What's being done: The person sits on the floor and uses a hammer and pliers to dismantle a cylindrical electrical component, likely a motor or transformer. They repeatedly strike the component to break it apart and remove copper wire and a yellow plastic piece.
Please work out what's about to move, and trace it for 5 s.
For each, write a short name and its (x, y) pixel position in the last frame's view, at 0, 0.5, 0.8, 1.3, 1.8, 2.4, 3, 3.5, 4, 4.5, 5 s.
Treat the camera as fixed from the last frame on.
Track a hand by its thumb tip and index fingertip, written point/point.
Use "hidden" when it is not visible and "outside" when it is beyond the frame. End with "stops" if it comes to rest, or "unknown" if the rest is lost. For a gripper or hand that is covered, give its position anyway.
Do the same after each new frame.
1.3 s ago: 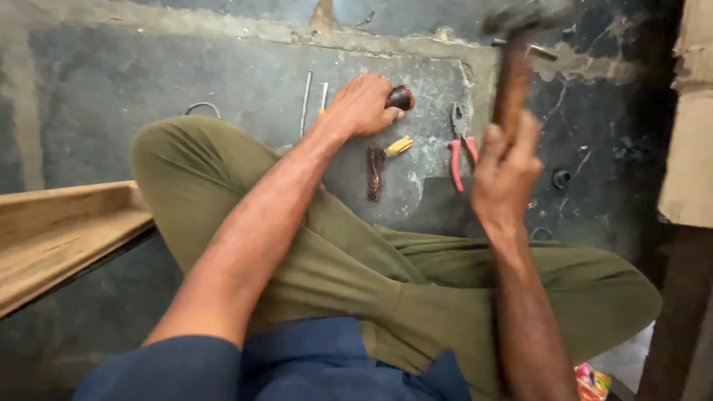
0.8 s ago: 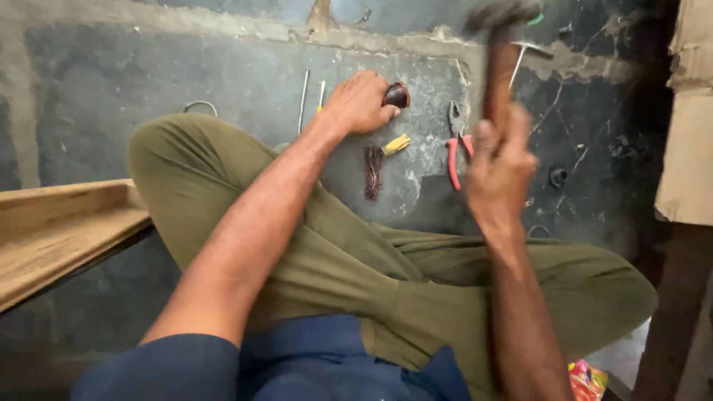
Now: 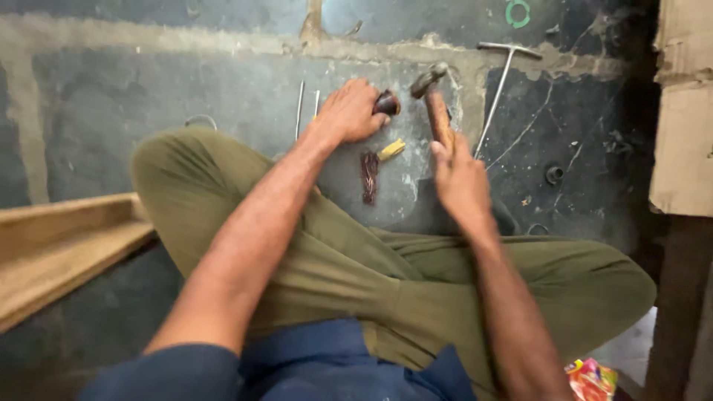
ball-peen hammer with wooden handle: (439, 115) (439, 119) (446, 106) (438, 108) (567, 115) (434, 117) (447, 108) (465, 104) (409, 122) (445, 108) (493, 119)
left hand: (387, 118)/(375, 100) (383, 122)/(374, 106) (373, 122)/(375, 88) (381, 115)/(381, 90) (384, 106)/(375, 96) (387, 104)/(375, 93) (384, 104)/(375, 92) (384, 95)/(375, 92) (387, 121)/(378, 78) (383, 113)/(376, 85) (375, 119)/(373, 96)
right hand: (433, 143)/(447, 124) (436, 148)/(448, 137) (441, 145)/(453, 131) (436, 150)/(456, 130) (503, 156)/(516, 141) (429, 141)/(438, 135) (443, 140)/(453, 127) (454, 141)/(461, 133) (412, 152)/(425, 139) (440, 141)/(453, 131) (450, 157)/(475, 136)

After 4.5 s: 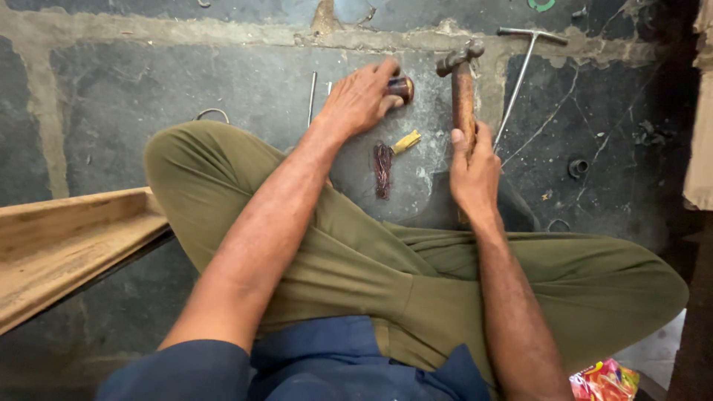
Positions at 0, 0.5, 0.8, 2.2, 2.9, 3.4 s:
ball-peen hammer with wooden handle: (462, 97) (516, 107) (466, 89) (458, 105) (433, 144) (433, 144)
dark cylindrical motor component: (399, 89) (398, 91) (397, 91) (392, 91) (423, 92) (412, 78)
left hand: (397, 103)/(389, 74) (389, 109)/(386, 85) (392, 112)/(385, 89) (389, 112)/(380, 92) (428, 115)/(433, 70) (419, 98)/(415, 54)
right hand: (457, 132)/(471, 121) (468, 149)/(495, 126) (463, 139)/(489, 110) (450, 139)/(466, 121) (450, 146)/(475, 122) (474, 132)/(471, 122)

